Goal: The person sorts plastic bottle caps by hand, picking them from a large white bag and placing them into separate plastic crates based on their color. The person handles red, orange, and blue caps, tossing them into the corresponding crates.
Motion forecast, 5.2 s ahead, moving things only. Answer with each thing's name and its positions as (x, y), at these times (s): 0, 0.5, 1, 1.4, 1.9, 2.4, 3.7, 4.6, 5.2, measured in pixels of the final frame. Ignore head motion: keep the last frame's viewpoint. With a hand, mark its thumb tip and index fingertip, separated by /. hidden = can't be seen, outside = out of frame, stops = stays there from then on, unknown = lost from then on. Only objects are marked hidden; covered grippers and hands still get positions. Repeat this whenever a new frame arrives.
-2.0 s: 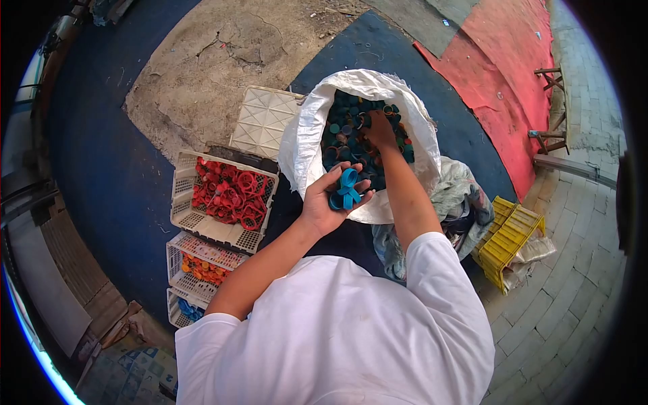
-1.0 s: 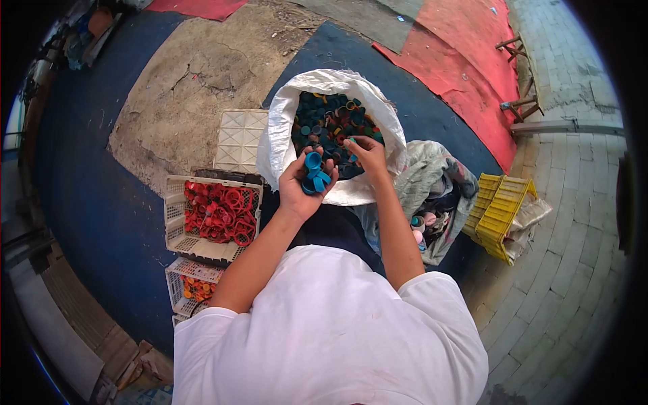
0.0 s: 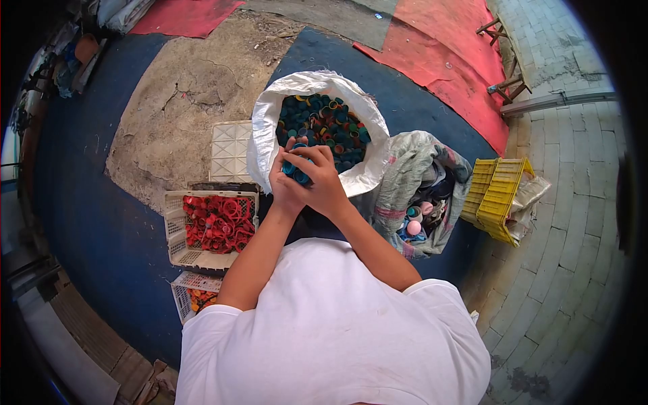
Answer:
handful of blue bottle caps: (297, 166) (300, 162) (297, 158) (295, 156) (299, 151) (298, 151) (291, 152) (266, 338) (314, 387)
left hand: (279, 151)/(291, 140) (282, 145)/(292, 136) (280, 142)/(290, 132) (279, 140)/(286, 130) (280, 135)/(291, 123) (281, 132)/(292, 121) (262, 141)/(273, 122) (258, 351)/(247, 345) (313, 395)/(302, 394)
right hand: (288, 177)/(289, 157) (353, 138)/(361, 127) (349, 141)/(358, 131) (340, 137)/(349, 131) (318, 145)/(323, 127) (307, 161)/(294, 131) (303, 132)/(294, 116) (255, 330)/(242, 327) (305, 391)/(294, 384)

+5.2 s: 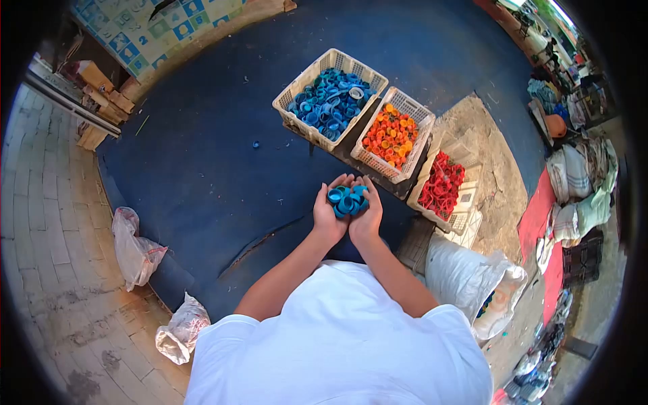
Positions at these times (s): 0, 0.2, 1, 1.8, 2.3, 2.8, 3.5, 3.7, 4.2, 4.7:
handful of blue bottle caps: (347, 200) (334, 183) (312, 80) hidden hidden hidden hidden hidden hidden hidden
left hand: (325, 186)/(344, 176) (310, 170)/(331, 160) (297, 72)/(310, 72) (306, 51)/(314, 62) (314, 60)/(323, 66) (343, 68)/(359, 88) (417, 200)/(416, 215) (429, 222)/(429, 233) (479, 260)/(475, 264) (507, 275)/(502, 273)
right hand: (365, 192)/(364, 178) (351, 174)/(352, 162) (321, 72)/(325, 76) (316, 55)/(322, 62) (311, 65)/(320, 67) (355, 115)/(354, 116) (408, 249)/(411, 243) (412, 278)/(414, 271) (445, 296)/(443, 296) (487, 309)/(484, 310)

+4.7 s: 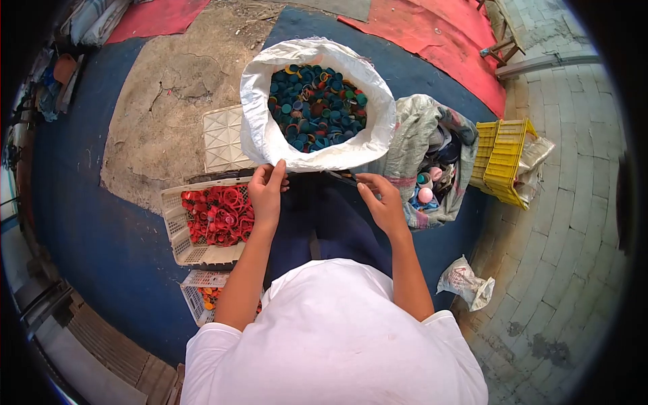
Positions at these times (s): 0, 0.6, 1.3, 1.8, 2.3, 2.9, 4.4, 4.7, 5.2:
handful of blue bottle caps: hidden hidden hidden hidden hidden (323, 116) (304, 142) stops
left hand: (281, 163)/(282, 170) (280, 145)/(282, 155) (276, 156)/(279, 161) (274, 162)/(278, 166) (277, 169)/(276, 171) (291, 104)/(306, 95) (288, 131)/(295, 119) (287, 134)/(294, 123) unknown
right hand: (361, 187)/(360, 177) (332, 118)/(333, 109) (273, 103)/(267, 84) (280, 101)/(272, 87) (298, 93)/(293, 86) (321, 122)/(314, 105) (319, 86)/(319, 79) (308, 83)/(307, 70) (304, 83)/(303, 74)

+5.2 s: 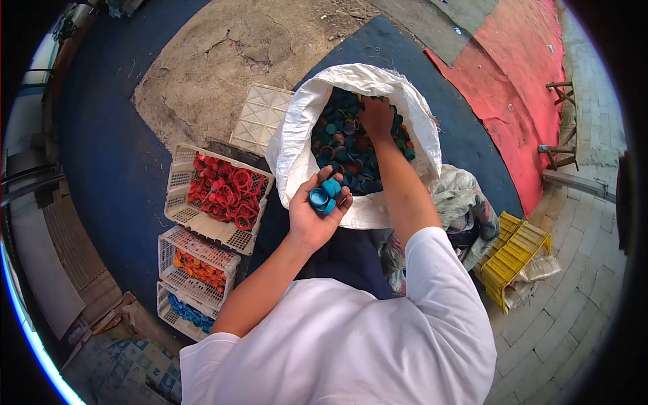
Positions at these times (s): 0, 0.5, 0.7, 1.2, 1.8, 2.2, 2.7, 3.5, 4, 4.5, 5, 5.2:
handful of blue bottle caps: (326, 194) (325, 194) (325, 187) (349, 182) (349, 191) (341, 195) (333, 206) (334, 203) (339, 194) (323, 201) (356, 209) (342, 211)
right hand: (362, 110)/(365, 100) (386, 118)/(390, 117) (402, 137)/(397, 132) (374, 187)/(381, 170) (365, 207)/(370, 185) (410, 189)/(414, 179) (388, 147)/(387, 136) (386, 151)/(388, 147) (361, 212)/(365, 197) (338, 223)/(344, 200) (404, 201)/(386, 157) (383, 206)/(370, 160)

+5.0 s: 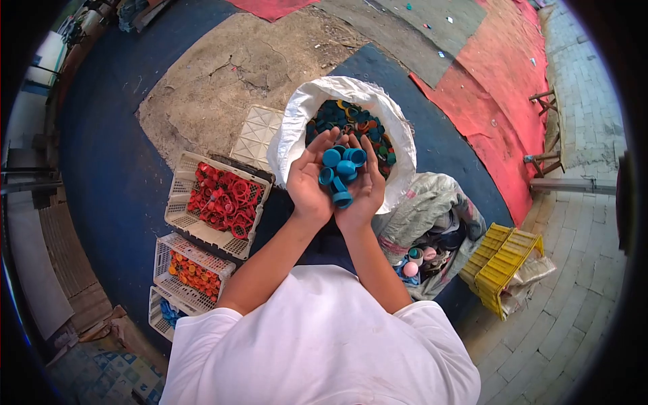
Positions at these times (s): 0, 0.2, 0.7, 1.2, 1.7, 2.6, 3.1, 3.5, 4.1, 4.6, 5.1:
handful of blue bottle caps: (341, 172) (330, 174) (248, 220) (223, 359) (238, 394) (206, 361) (194, 350) hidden hidden hidden hidden
left hand: (304, 148)/(331, 129) (295, 158)/(317, 136) (216, 229)/(224, 207) (215, 371)/(206, 360) (237, 404)/(227, 398) (202, 365)/(198, 358) (195, 359)/(198, 351) (191, 365)/(194, 356) (179, 371)/(179, 366) (190, 360)/(193, 359) (237, 331)/(245, 330)
right hand: (377, 160)/(363, 135) (361, 164)/(350, 137) (252, 204)/(254, 182) (212, 357)/(205, 343) (230, 394)/(220, 384) (200, 357)/(200, 352) (200, 352)/(200, 352) (195, 358)/(197, 354) (195, 374)/(195, 371) (223, 367)/(220, 364) (315, 339)/(312, 334)

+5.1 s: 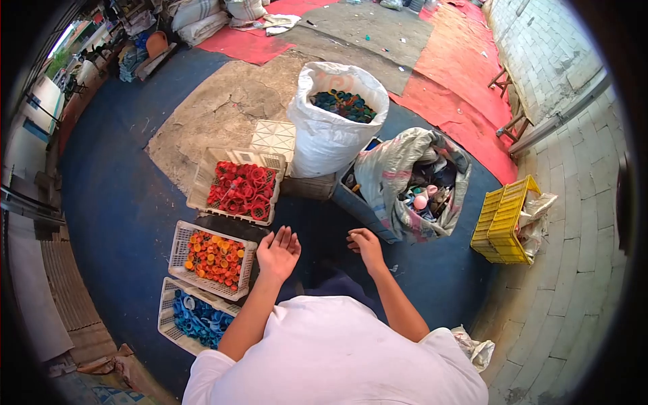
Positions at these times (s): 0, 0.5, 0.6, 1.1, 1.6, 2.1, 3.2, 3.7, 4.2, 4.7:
left hand: (272, 234)/(282, 229) (308, 177)/(315, 175) (312, 164)/(318, 163) (309, 108)/(307, 118) (311, 100)/(308, 105) (309, 101)/(308, 105) (309, 102)/(307, 105) (317, 71)/(323, 74) (334, 78)/(343, 77) (329, 83)/(336, 74)
right hand: (353, 235)/(349, 233) (377, 193)/(373, 193) (373, 179)/(370, 179) (349, 113)/(350, 114) (328, 98)/(329, 96) (321, 110)/(318, 102) (325, 106)/(325, 102) (337, 78)/(340, 73) (343, 77)/(345, 67) (326, 86)/(327, 69)

